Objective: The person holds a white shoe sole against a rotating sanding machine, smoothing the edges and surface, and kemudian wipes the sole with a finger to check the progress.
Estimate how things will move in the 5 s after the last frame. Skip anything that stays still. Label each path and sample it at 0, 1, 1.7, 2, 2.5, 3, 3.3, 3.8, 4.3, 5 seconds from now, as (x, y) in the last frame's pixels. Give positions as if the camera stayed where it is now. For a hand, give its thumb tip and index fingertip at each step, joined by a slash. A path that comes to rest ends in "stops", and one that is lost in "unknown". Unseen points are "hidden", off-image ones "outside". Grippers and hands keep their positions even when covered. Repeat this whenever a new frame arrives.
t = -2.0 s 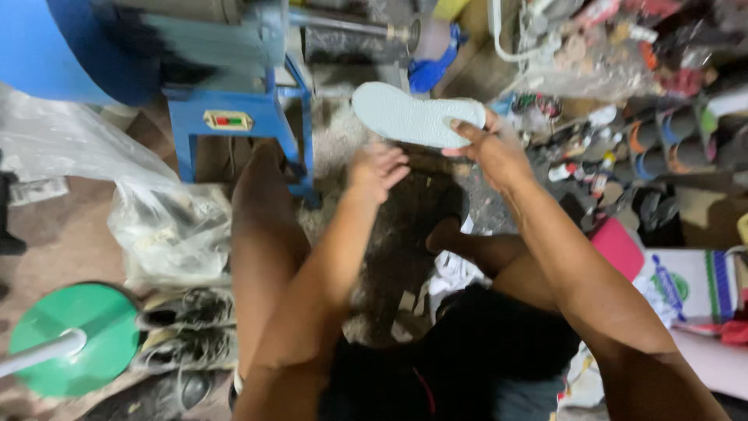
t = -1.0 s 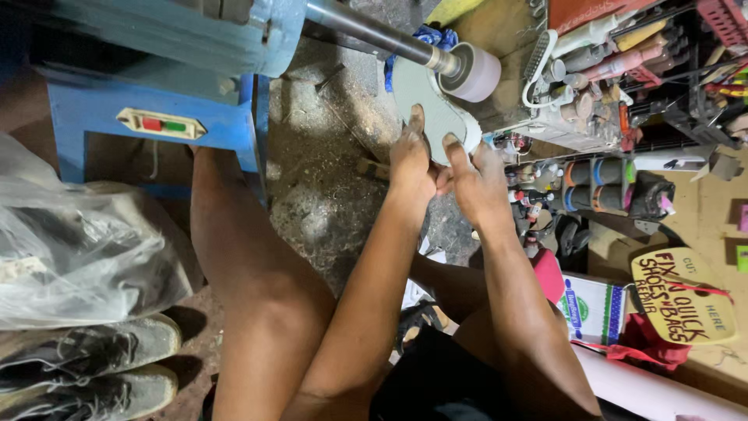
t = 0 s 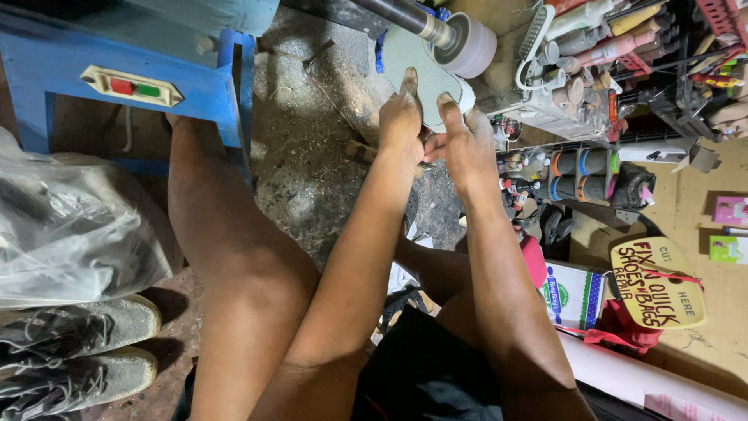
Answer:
white shoe with pale textured sole: (422, 69) (418, 71) (416, 73) (421, 72) (425, 76) (431, 79) (419, 80) (423, 72) (428, 76) (433, 84)
left hand: (406, 70)/(426, 84) (403, 77)/(423, 83) (403, 72)/(420, 80) (405, 73)/(425, 81) (407, 73)/(430, 84) (411, 76)/(430, 80) (401, 86)/(416, 95) (402, 70)/(422, 78) stops
right hand: (445, 97)/(436, 107) (440, 97)/(434, 109) (437, 98)/(430, 110) (440, 99)/(430, 112) (443, 102)/(433, 110) (449, 111)/(440, 117) (453, 110)/(428, 119) (447, 98)/(426, 109) (454, 95)/(428, 108) (457, 104)/(428, 110)

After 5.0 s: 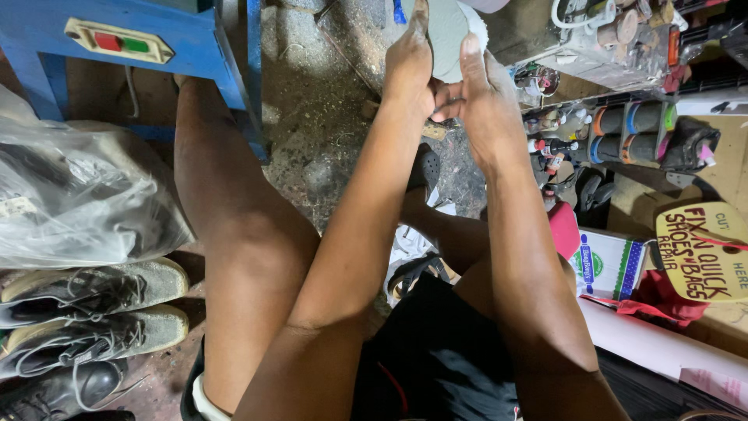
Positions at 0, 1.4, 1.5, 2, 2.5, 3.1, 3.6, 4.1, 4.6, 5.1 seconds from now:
white shoe with pale textured sole: (448, 21) (451, 36) (450, 41) (449, 51) (451, 53) (436, 54) (428, 39) (439, 30) (443, 28) (451, 43)
left hand: (417, 4)/(446, 18) (418, 17)/(443, 30) (416, 23)/(443, 35) (417, 30)/(443, 41) (414, 32)/(432, 44) (408, 28)/(421, 39) (417, 30)/(419, 28) (416, 20)/(434, 33) (410, 11)/(436, 24) (420, 23)/(436, 31)
right hand: (472, 39)/(441, 51) (482, 31)/(440, 43) (483, 32)/(440, 45) (484, 48)/(438, 55) (502, 62)/(445, 63) (485, 69)/(437, 77) (512, 41)/(445, 57) (489, 40)/(446, 39) (487, 22)/(441, 27) (500, 45)/(447, 44)

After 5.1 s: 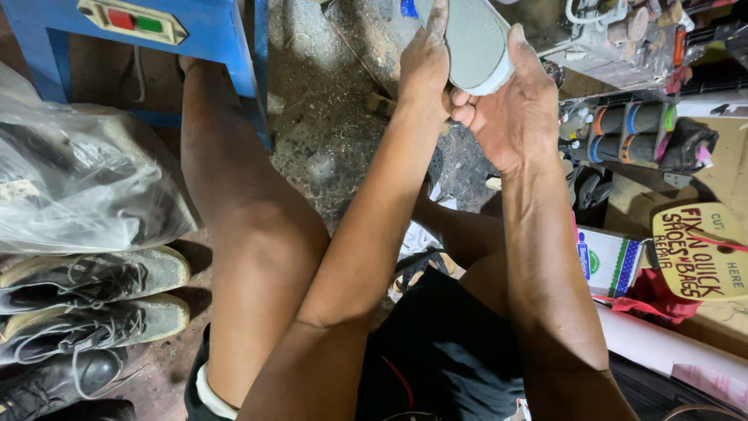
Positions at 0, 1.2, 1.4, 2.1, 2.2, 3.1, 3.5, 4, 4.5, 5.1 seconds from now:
white shoe with pale textured sole: (471, 29) (455, 43) (454, 43) (439, 61) (440, 61) (462, 43) (473, 20) (481, 19) (478, 31) (476, 45)
left hand: (437, 8)/(452, 18) (418, 19)/(408, 17) (418, 20)/(409, 18) (398, 39)/(390, 13) (396, 40)/(388, 14) (434, 12)/(440, 23) outside outside outside (446, 12)/(440, 24)
right hand: (528, 30)/(469, 30) (541, 86)/(479, 76) (541, 82)/(478, 76) (534, 79)/(475, 81) (534, 80)/(473, 80) (527, 63)/(478, 81) (535, 19)/(488, 39) (551, 10)/(496, 22) (549, 32)/(498, 34) (542, 58)/(493, 63)

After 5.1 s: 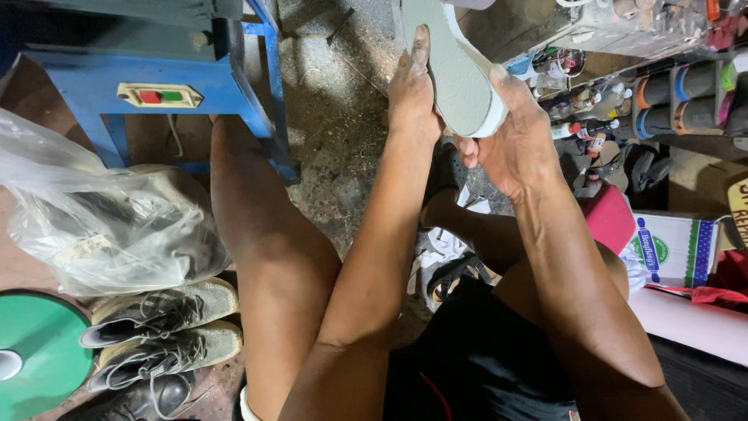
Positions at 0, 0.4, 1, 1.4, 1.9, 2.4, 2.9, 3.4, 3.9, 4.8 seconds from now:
white shoe with pale textured sole: (451, 61) (448, 71) (423, 82) (418, 90) (413, 91) (406, 92) (426, 72) (450, 45) (456, 34) (456, 49)
left hand: (420, 34)/(423, 44) (419, 45)/(426, 45) (383, 57)/(380, 58) (398, 52)/(391, 55) (396, 53)/(389, 52) (381, 54)/(377, 51) (388, 52)/(408, 58) (419, 33)/(430, 27) (420, 20)/(427, 12) (416, 30)/(422, 14)
right hand: (503, 68)/(465, 77) (501, 88)/(459, 101) (506, 112)/(457, 120) (457, 102)/(464, 100) (452, 84)/(453, 95) (472, 101)/(450, 110) (465, 97)/(425, 114) (490, 43)/(449, 75) (492, 20)/(451, 47) (492, 35)/(447, 59)

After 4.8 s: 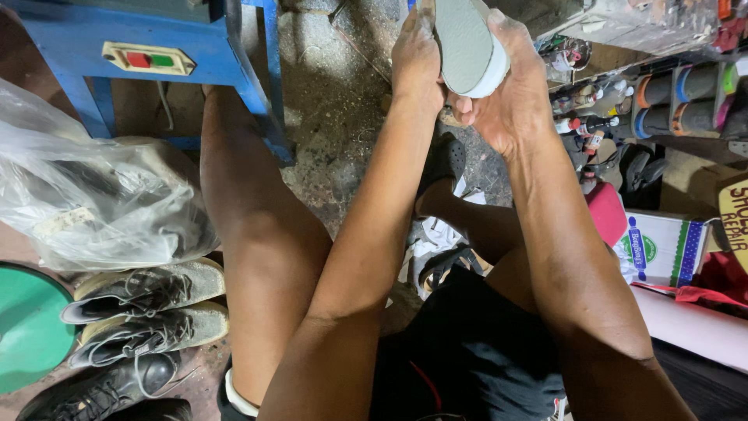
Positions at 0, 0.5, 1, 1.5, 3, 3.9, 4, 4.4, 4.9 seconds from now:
white shoe with pale textured sole: (465, 33) (461, 42) (450, 60) (412, 72) (429, 55) (463, 22) (466, 24) (462, 35) (464, 45)
left hand: (424, 12)/outside (424, 22)/(426, 11) (413, 36)/(406, 35) (399, 46)/(382, 22) (397, 10)/(402, 13) outside outside outside outside/(445, 8)
right hand: (505, 16)/(456, 41) (501, 29)/(451, 55) (502, 69)/(447, 68) (460, 85)/(460, 86) (486, 74)/(427, 96) (512, 4)/(463, 39) (517, 5)/(465, 40) (514, 17)/(458, 46) (515, 33)/(459, 62)

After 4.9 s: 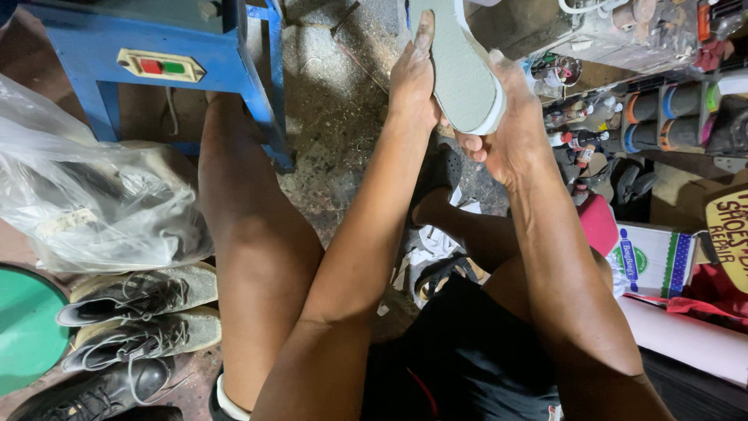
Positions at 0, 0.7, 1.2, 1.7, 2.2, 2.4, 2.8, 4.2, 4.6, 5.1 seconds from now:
white shoe with pale textured sole: (457, 61) (419, 88) (419, 98) (423, 99) (418, 100) (419, 103) (422, 101) (532, 145) (522, 153) (492, 159)
left hand: (427, 16)/(441, 25) (411, 67)/(400, 56) (413, 76)/(402, 60) (420, 80)/(406, 64) (417, 85)/(406, 69) (419, 86)/(408, 68) (424, 83)/(413, 66) (519, 146)/(493, 92) (518, 159)/(496, 85) (503, 126)/(477, 70)
right hand: (502, 51)/(452, 76) (450, 86)/(452, 89) (453, 82)/(454, 90) (456, 77)/(458, 85) (475, 75)/(474, 83) (467, 88)/(462, 88) (451, 96)/(456, 106) (597, 127)/(571, 110) (584, 139)/(553, 123) (538, 136)/(505, 121)

